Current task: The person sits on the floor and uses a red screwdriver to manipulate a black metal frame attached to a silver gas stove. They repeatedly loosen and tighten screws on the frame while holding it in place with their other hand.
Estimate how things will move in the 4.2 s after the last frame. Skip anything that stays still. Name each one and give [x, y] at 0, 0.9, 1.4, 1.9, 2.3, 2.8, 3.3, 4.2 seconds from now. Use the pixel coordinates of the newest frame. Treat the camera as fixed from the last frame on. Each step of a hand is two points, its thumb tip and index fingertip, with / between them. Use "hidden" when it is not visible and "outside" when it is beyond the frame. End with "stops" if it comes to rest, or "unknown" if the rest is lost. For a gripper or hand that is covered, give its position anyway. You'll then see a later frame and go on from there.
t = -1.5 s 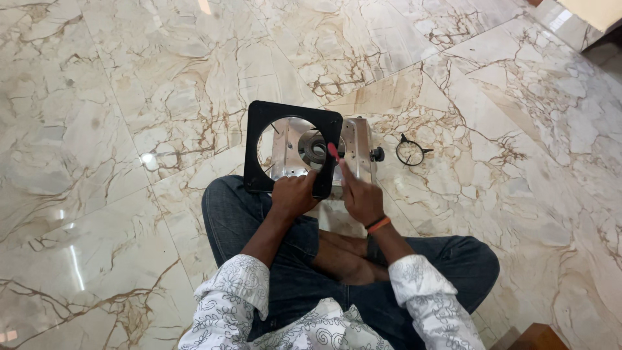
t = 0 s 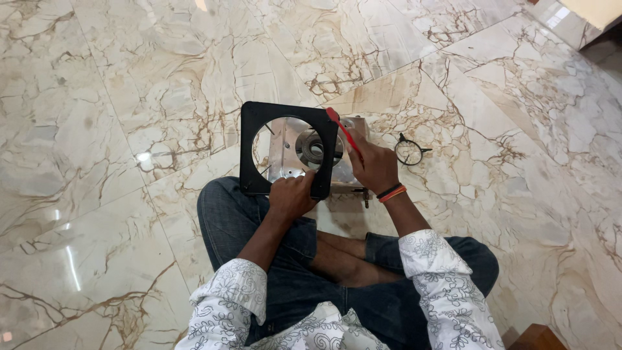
red toothbrush: [345, 134] [345, 136] [337, 215] hidden hidden hidden [344, 146] [330, 135]
right hand: [349, 146]/[350, 127] [348, 153]/[350, 136] [371, 231]/[359, 197] [403, 307]/[381, 282] [366, 313]/[337, 292] [311, 290]/[283, 273] [343, 157]/[343, 137] [337, 150]/[342, 141]

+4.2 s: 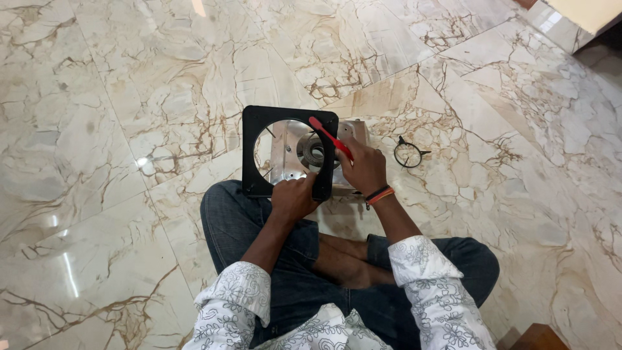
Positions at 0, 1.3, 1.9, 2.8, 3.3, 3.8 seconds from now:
red toothbrush: [331, 139] [341, 143] [326, 134] [340, 138] [337, 146] [345, 147]
right hand: [339, 153]/[343, 145] [339, 160]/[346, 155] [332, 147]/[341, 146] [339, 155]/[346, 160] [336, 161]/[347, 169] [342, 162]/[349, 171]

